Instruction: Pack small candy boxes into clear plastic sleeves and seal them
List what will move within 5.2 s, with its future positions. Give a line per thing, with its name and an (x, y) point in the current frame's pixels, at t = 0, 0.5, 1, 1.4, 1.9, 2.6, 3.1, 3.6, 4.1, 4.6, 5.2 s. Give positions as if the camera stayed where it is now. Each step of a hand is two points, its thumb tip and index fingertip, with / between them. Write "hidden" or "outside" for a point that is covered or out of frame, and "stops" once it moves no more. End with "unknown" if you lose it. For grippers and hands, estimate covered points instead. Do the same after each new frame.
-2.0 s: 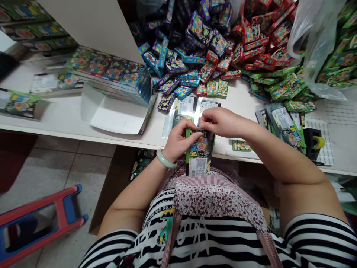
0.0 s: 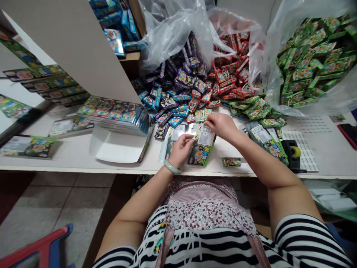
green and black printed plastic sleeve: (202, 144) (195, 135) (184, 138) (189, 135) (195, 154) (191, 162) (189, 165) (190, 165) (194, 164) stops
small white sticker backing strip: (230, 151) (230, 151) (230, 151) (230, 151) (230, 151) (230, 151) (230, 151) (230, 151) (230, 151) (224, 141) (227, 145)
left hand: (193, 142)/(193, 136) (188, 145)/(192, 135) (174, 133)/(173, 127) (186, 151)/(189, 145) (186, 145)/(180, 129) (181, 146)/(182, 142) (183, 148)/(180, 148) (185, 151)/(184, 149) (187, 146)/(185, 145) (186, 146)/(184, 145) (191, 146)/(188, 147)
right hand: (205, 123)/(206, 125) (194, 141)/(194, 141) (188, 144)/(188, 137) (195, 139)/(201, 140) (202, 149)/(207, 136) (200, 147)/(200, 141) (194, 148)/(198, 149) (203, 149)/(203, 146) (231, 148)/(227, 146) (221, 141)/(219, 139) (218, 136)/(220, 137)

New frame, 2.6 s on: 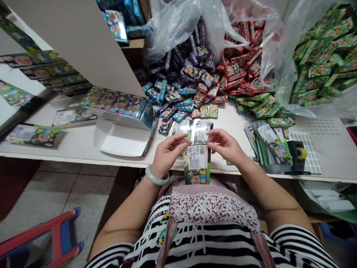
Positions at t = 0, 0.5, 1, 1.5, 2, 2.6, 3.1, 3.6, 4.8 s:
green and black printed plastic sleeve: (197, 160) (195, 163) (195, 163) (196, 162) (194, 161) (198, 162) (198, 163) (198, 163) (177, 143)
small white sticker backing strip: (235, 148) (235, 148) (235, 148) (235, 148) (229, 139) (233, 144) hidden hidden (230, 151)
left hand: (187, 144)/(188, 139) (189, 145)/(186, 145) (191, 149)/(189, 146) (192, 143)/(190, 142) (191, 143)/(189, 142) (196, 143)/(193, 144) (192, 142)/(193, 146) (199, 147)/(193, 144) (171, 146)/(162, 134)
right hand: (206, 145)/(206, 139) (200, 146)/(204, 147) (210, 147)/(209, 144) (235, 146)/(231, 144) (226, 138)/(223, 136) (224, 134)/(226, 135) (193, 141)/(199, 143) (195, 141)/(199, 142) (240, 151)/(239, 150)

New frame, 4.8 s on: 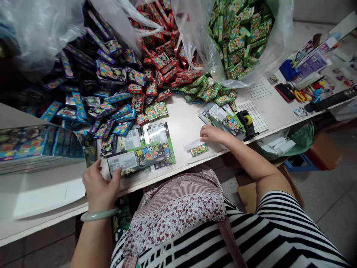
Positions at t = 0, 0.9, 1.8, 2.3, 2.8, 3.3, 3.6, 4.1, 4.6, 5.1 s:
green and black printed plastic sleeve: (137, 159) (129, 163) stops
small white sticker backing strip: (194, 144) (278, 145) hidden hidden hidden hidden hidden hidden hidden hidden
white sheet of oval stickers: (255, 116) (255, 116) (253, 115) (269, 105) (183, 144) (169, 157) (170, 162) (169, 162) (169, 163) (173, 163)
small green candy box: (199, 150) (195, 143) (198, 144) (198, 151) stops
left hand: (121, 168)/(104, 160) (191, 144)/(194, 144) (194, 151)/(198, 142) (194, 147)/(195, 137) (168, 132)/(163, 124) (154, 147)/(150, 137) (156, 147)/(153, 138) (155, 147)/(156, 143) (164, 143)/(160, 135) (172, 141)/(172, 140)
right hand: (202, 140)/(201, 139) (283, 136)/(286, 135) (264, 116)/(264, 115) (278, 109)/(277, 105) (197, 147)/(195, 140) (183, 136)/(184, 132) (183, 139)/(182, 134) (183, 140)/(182, 136) (179, 140)/(182, 139) (181, 139)/(185, 139)

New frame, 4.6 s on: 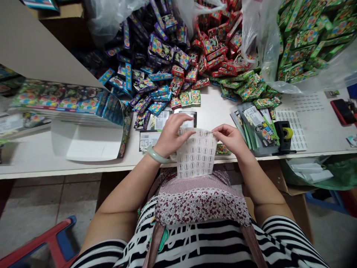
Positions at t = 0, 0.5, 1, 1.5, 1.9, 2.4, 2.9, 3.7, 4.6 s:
left hand: (196, 133)/(194, 124) (205, 133)/(204, 132) (205, 134)/(204, 136) (206, 135)/(204, 138) (203, 134)/(202, 136) (199, 134)/(199, 136) (199, 135)/(199, 137) stops

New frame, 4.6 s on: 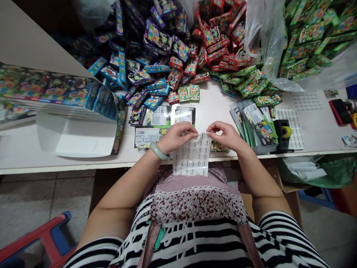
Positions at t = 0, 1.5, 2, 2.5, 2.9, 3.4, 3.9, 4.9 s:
left hand: (197, 134)/(196, 136) (191, 132)/(189, 133) (190, 133)/(188, 134) (190, 133)/(188, 134) (192, 135)/(190, 135) (182, 133)/(181, 133) (185, 135)/(182, 133) (181, 132)/(178, 139)
right hand: (208, 134)/(208, 134) (199, 134)/(200, 135) (200, 134)/(201, 135) (200, 132)/(200, 135) (194, 133)/(194, 135) (194, 134)/(193, 137) (190, 134)/(190, 133) (184, 135)/(181, 133)

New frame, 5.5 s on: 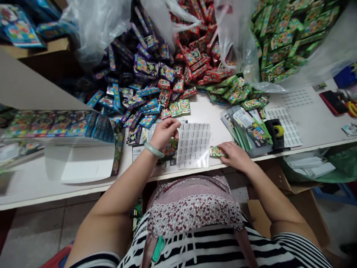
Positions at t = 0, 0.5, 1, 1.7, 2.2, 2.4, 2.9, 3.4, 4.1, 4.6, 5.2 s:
green and black printed plastic sleeve: (161, 152) (161, 152) (160, 151) (159, 146) (154, 141) (156, 139) (155, 144) (158, 140) (164, 143) (161, 144) (165, 144)
white sheet of oval stickers: (194, 145) (210, 137) (211, 140) stops
small green candy box: (218, 152) (212, 147) stops
small bunch of green candy boxes: hidden hidden hidden hidden (247, 93) (238, 103) (200, 110) (197, 108) (194, 125) (190, 134) (193, 128)
left hand: (182, 123)/(179, 126) (200, 120)/(197, 121) (166, 162)/(166, 140) (170, 154)/(161, 130) (166, 150)/(156, 123) (166, 149)/(156, 123) (166, 153)/(154, 128) (169, 148)/(156, 123) (173, 155)/(165, 128) stops
right hand: (224, 156)/(219, 148) (215, 152)/(213, 147) (204, 148)/(202, 147) (206, 128)/(204, 120) (249, 95)/(250, 91) (240, 101)/(239, 99) (200, 109)/(202, 102) (196, 116)/(197, 100) (196, 136)/(188, 115) (194, 143)/(185, 125) (195, 139)/(188, 119)

